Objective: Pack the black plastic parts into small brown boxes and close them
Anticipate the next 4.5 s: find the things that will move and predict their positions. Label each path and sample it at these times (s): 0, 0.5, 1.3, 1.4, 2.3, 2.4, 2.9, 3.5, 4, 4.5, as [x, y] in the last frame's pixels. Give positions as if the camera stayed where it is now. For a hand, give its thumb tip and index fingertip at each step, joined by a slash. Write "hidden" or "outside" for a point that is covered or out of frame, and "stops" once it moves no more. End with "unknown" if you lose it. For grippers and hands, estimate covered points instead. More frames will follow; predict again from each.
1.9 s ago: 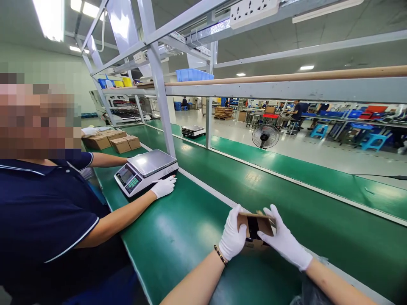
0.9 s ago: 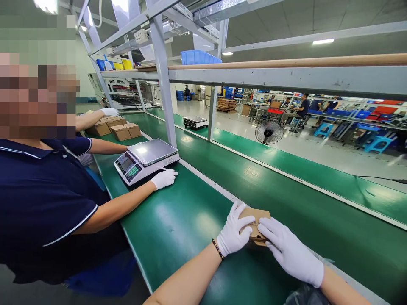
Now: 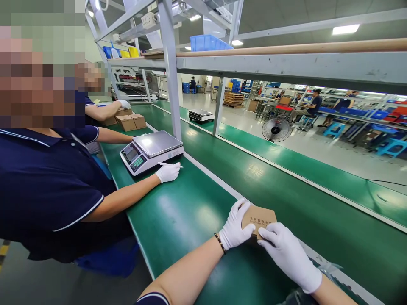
small brown cardboard box: [259, 224] [263, 231] [262, 231] [244, 217] [145, 133] stops
small brown cardboard box: hidden hidden outside outside outside outside outside [320, 280] hidden [273, 271]
black plastic part: hidden hidden hidden hidden outside outside outside [318, 234] [257, 213] [257, 221]
left hand: [253, 228]/[250, 204] [258, 237]/[248, 203] [283, 244]/[280, 237] [260, 225]/[261, 225] [334, 236]/[344, 227] [384, 272]/[403, 260] [366, 253]/[361, 243] [258, 236]/[251, 226] [264, 221]/[259, 201] [241, 216]/[237, 197]
right hand: [263, 236]/[264, 240] [272, 217]/[273, 208] [406, 295]/[376, 268] outside outside outside outside [318, 215]/[309, 212] [255, 208]/[250, 199] [246, 209]/[245, 210]

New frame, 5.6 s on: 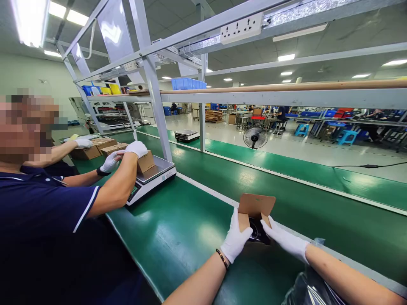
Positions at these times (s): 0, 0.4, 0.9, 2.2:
small brown cardboard box: [256, 222] [261, 234] [259, 229] [257, 230]
left hand: [251, 227]/[239, 205] [264, 260]/[254, 229] [260, 243]/[259, 227] [250, 235]/[246, 215]
right hand: [263, 223]/[260, 212] [270, 253]/[260, 220] [267, 246]/[254, 226] [262, 242]/[261, 241]

